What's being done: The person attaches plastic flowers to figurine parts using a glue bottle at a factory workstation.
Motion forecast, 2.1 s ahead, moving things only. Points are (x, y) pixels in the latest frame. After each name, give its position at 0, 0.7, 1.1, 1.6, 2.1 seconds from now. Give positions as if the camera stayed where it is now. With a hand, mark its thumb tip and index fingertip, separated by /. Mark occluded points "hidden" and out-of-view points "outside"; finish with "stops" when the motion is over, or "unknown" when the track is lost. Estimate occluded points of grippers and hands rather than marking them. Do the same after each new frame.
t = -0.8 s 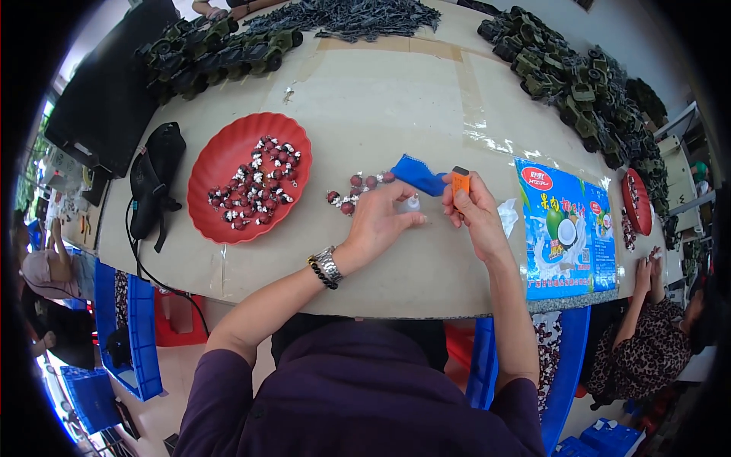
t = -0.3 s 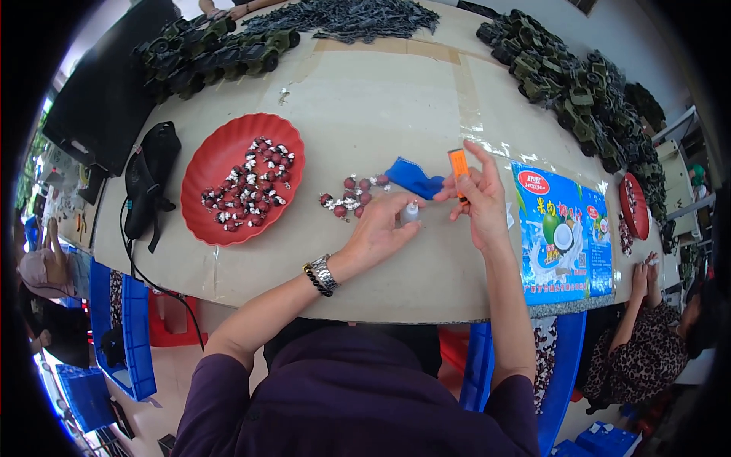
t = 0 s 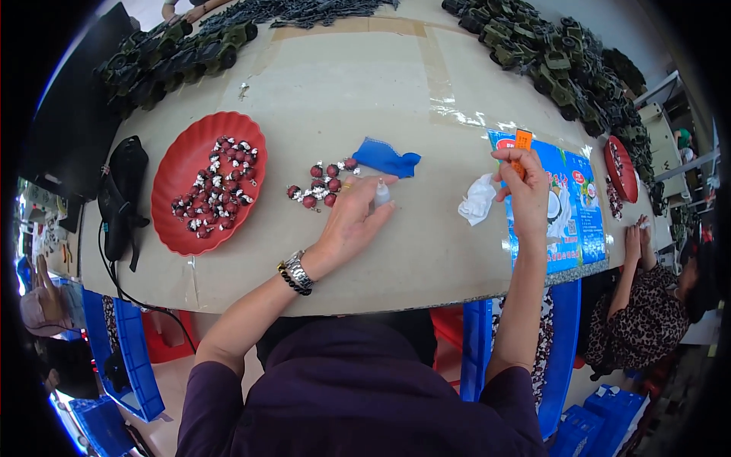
small white glue bottle: (380, 195) (395, 226) (394, 224) (391, 225) (375, 231)
orange utility knife: (520, 154) (446, 163) (430, 167) (433, 170) (468, 174)
crumpled white tissue: (479, 199) (423, 175) (400, 181) (389, 188) (427, 179)
left hand: (390, 209)/(390, 185) (399, 235)/(415, 227) (399, 236)/(413, 221) (394, 238)/(401, 225) (382, 231)/(396, 221)
right hand: (506, 163)/(498, 154) (444, 172)/(441, 167) (421, 190)/(422, 170) (413, 193)/(418, 176) (449, 184)/(449, 168)

